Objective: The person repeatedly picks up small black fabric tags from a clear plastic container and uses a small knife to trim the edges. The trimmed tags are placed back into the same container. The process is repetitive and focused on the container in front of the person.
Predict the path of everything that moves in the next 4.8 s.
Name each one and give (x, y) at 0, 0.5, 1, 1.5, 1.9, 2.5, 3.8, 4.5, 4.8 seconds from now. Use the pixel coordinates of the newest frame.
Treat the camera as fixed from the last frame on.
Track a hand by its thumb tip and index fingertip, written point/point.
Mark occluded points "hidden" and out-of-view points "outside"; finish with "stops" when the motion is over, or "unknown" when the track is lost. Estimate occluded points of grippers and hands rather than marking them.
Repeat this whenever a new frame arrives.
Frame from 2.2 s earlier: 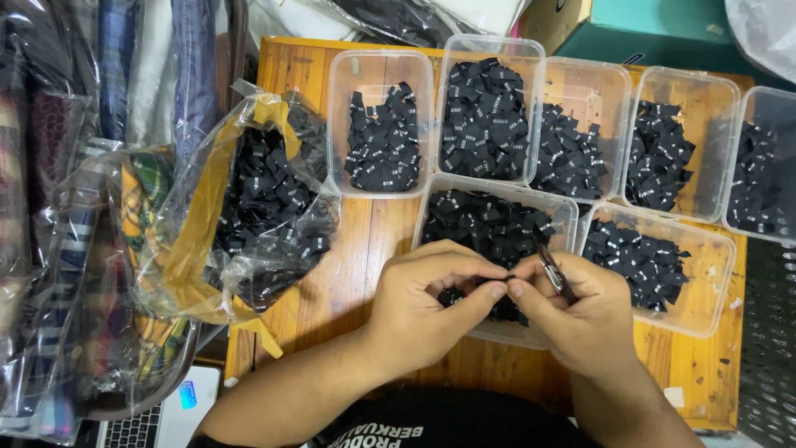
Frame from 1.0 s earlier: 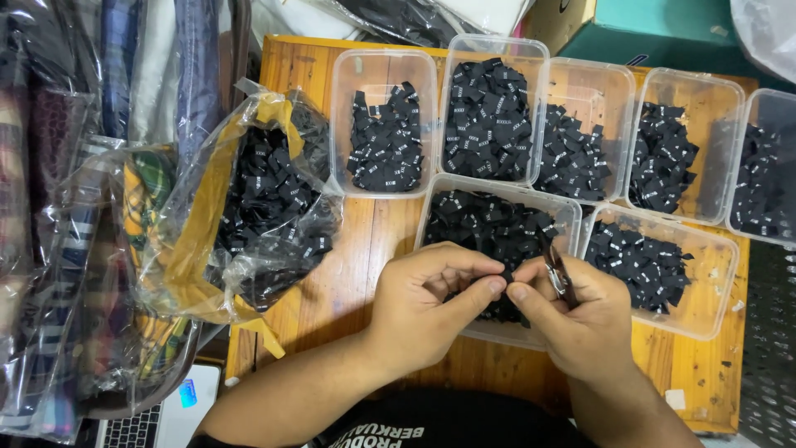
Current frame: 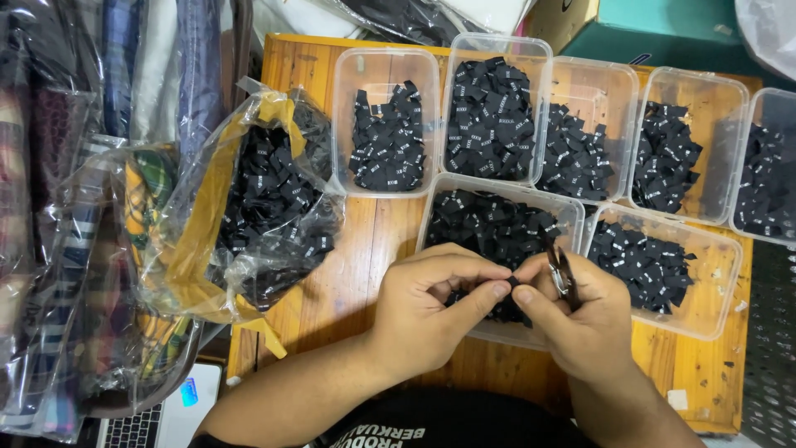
black thread snips: (562, 275) (562, 280) (515, 271) (505, 275) (497, 278) stops
small black fabric tag: (512, 281) (511, 277) (486, 254) (479, 255) (476, 254) (476, 259) stops
left hand: (504, 287)/(508, 275) (506, 285)/(508, 273) (477, 262)/(482, 253) (475, 262)/(475, 256) (471, 260)/(473, 257) (475, 264)/(476, 261) (475, 264)/(478, 266) stops
right hand: (519, 284)/(519, 282) (517, 282)/(517, 285) (529, 290)/(502, 287) (515, 296)/(494, 289) (504, 297)/(494, 308) (500, 296)/(489, 299) stops

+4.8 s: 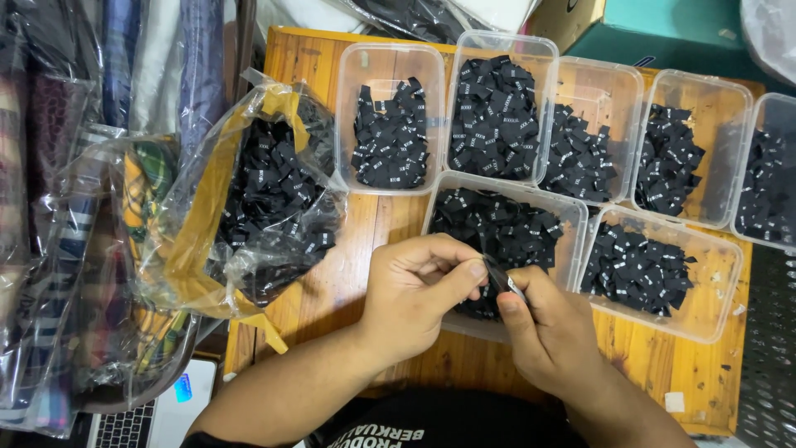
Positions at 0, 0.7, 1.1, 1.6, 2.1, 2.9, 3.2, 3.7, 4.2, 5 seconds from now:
black thread snips: (505, 281) (504, 278) (537, 272) (557, 265) (575, 266) (563, 297) (573, 277) (561, 280) (570, 262) (565, 257)
small black fabric tag: (485, 260) (485, 259) (493, 261) (509, 286) (518, 284) (511, 300) (516, 289) (504, 285) (514, 273) (514, 267)
left hand: (484, 266)/(484, 269) (483, 264)/(483, 269) (486, 267)/(487, 265) (511, 294)/(508, 246) (524, 314)/(513, 248) (508, 306)/(502, 307) (511, 300)/(506, 298) (498, 288)/(498, 289) (502, 283)/(505, 274) (504, 291)/(506, 274)
right hand: (508, 297)/(498, 298) (507, 296)/(499, 297) (539, 287)/(523, 304) (552, 287)/(525, 280) (531, 284)/(524, 293) (523, 301)/(522, 290) (522, 292)/(519, 292) (519, 290)/(513, 285) (524, 280)/(523, 278) (522, 274)/(520, 278)

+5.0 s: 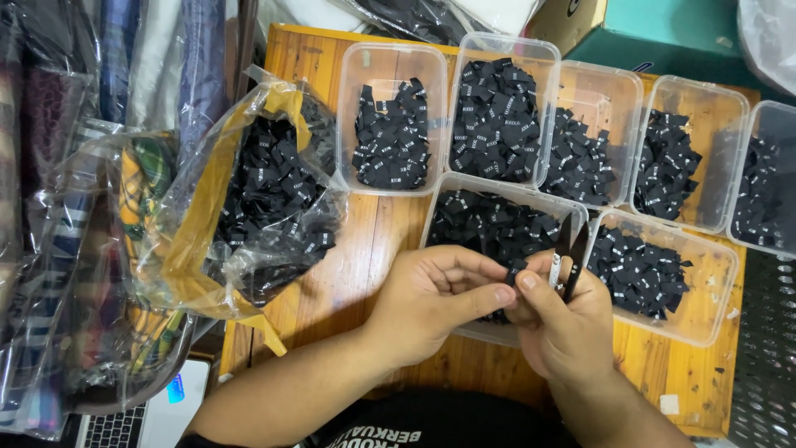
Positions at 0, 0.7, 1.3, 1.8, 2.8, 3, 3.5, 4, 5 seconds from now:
black thread snips: (567, 260) (568, 272) (566, 276) (587, 267) (569, 272) (573, 271) (568, 271) stops
small black fabric tag: (516, 270) (517, 289) (514, 283) (520, 280) (517, 285) (516, 282) (512, 286) (511, 284) (501, 283)
left hand: (507, 294)/(509, 276) (507, 299)/(505, 302) (502, 290)/(504, 279) (511, 306)/(510, 272) (499, 288)/(504, 284) (499, 288)/(506, 283) (499, 289)/(504, 288) (497, 288)/(505, 285) (509, 298)/(506, 272)
right hand: (524, 277)/(521, 281) (526, 292)/(520, 289) (522, 293)/(517, 285) (538, 281)/(534, 285) (529, 290)/(525, 286) (525, 286)/(528, 287) stops

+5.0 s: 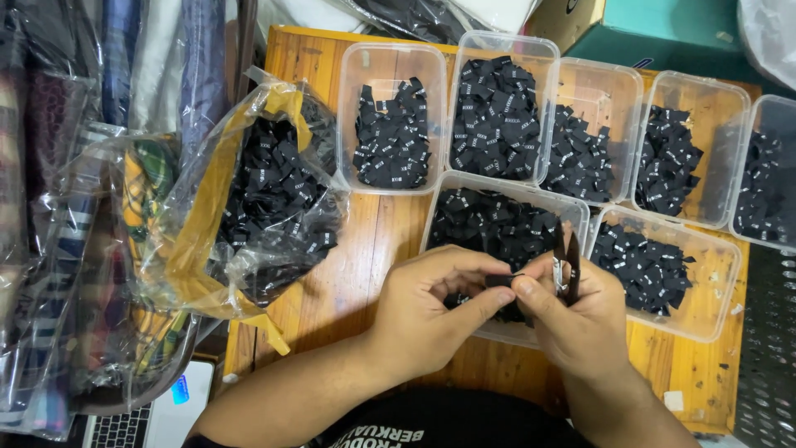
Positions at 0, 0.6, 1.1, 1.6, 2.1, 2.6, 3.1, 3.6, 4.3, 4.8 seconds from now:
black thread snips: (566, 268) (563, 276) (560, 279) (561, 280) (511, 284) (503, 292) stops
small black fabric tag: (501, 280) (506, 280) (506, 280) (506, 277) (484, 267) (476, 268) stops
left hand: (509, 295)/(506, 269) (494, 280)/(500, 272) (506, 293)/(508, 267) (501, 284)/(504, 274) (483, 273)/(488, 270) (471, 272)/(478, 268) (470, 274)/(475, 267) (471, 274)/(474, 268) (472, 279)/(475, 273) (470, 275)/(473, 274)
right hand: (523, 283)/(519, 287) (514, 288)/(511, 279) (508, 287)/(511, 289) (511, 285)/(513, 284) (514, 303)/(498, 288) (501, 310)/(489, 292) (502, 307)/(490, 291) (501, 307)/(488, 293) (502, 308)/(491, 300) (499, 308)/(492, 298)

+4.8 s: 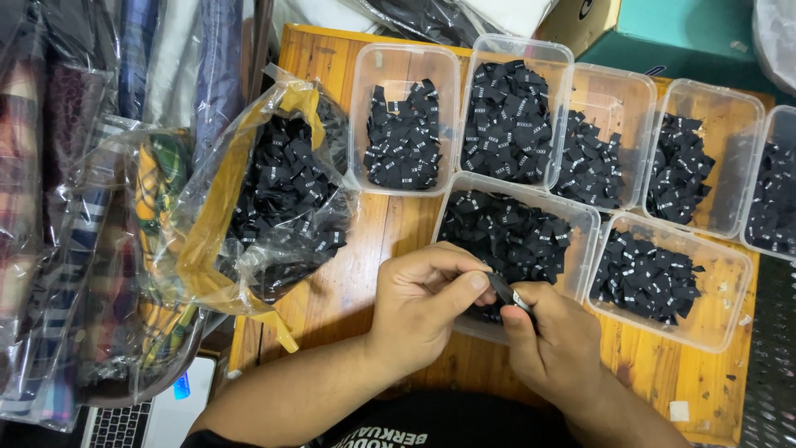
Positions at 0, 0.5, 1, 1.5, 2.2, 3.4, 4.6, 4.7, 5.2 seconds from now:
black thread snips: (512, 296) (520, 284) (564, 279) (566, 276) (575, 267) (675, 246) (600, 271) (598, 273) (598, 278)
small black fabric tag: (490, 274) (493, 264) (481, 256) (483, 251) (476, 230) hidden hidden hidden hidden
left hand: (484, 278)/(487, 277) (483, 272)/(491, 265) (489, 270)/(485, 243) (488, 263)/(489, 239) (468, 241)/(474, 217) (493, 246)/(504, 245) (546, 284)/(546, 274) (543, 282)/(543, 272) (545, 292)/(543, 281)
right hand: (511, 312)/(503, 302) (526, 306)/(511, 305) (574, 297)/(541, 302) (578, 295)/(545, 300) (585, 289)/(551, 296) (692, 257)/(652, 236) (560, 287)/(554, 268) (556, 287)/(551, 275) (545, 285)/(547, 277)

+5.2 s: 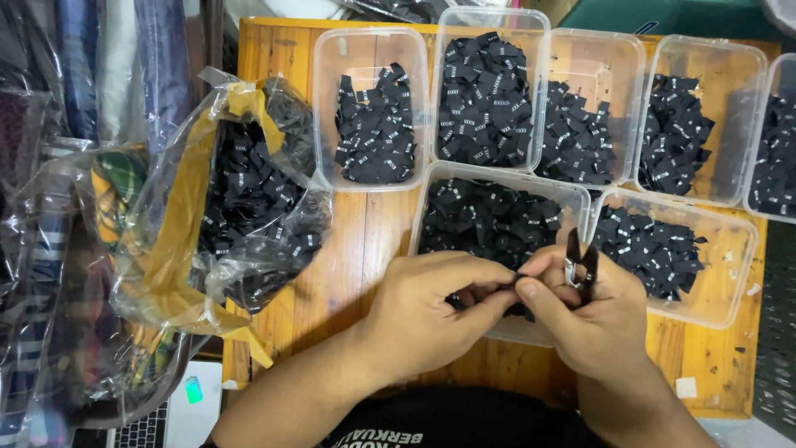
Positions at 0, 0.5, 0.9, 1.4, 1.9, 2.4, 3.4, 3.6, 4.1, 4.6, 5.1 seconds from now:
black thread snips: (580, 269) (567, 257) (529, 275) (511, 279) (507, 281) stops
small black fabric tag: (516, 280) (501, 260) (485, 256) (479, 259) (478, 263) (480, 268) stops
left hand: (518, 292)/(514, 280) (493, 271)/(497, 259) (482, 263)/(485, 260) (474, 261)/(477, 262) (472, 263)/(476, 267) (472, 269)/(479, 269) stops
right hand: (525, 279)/(526, 270) (571, 277)/(521, 270) (542, 288)/(522, 309) (522, 296)/(504, 303) (512, 299)/(498, 304) (510, 301)/(495, 300) (506, 302)/(493, 297) (504, 302)/(493, 295) (504, 302)/(493, 294) (502, 303)/(494, 295) (505, 299)/(499, 302)

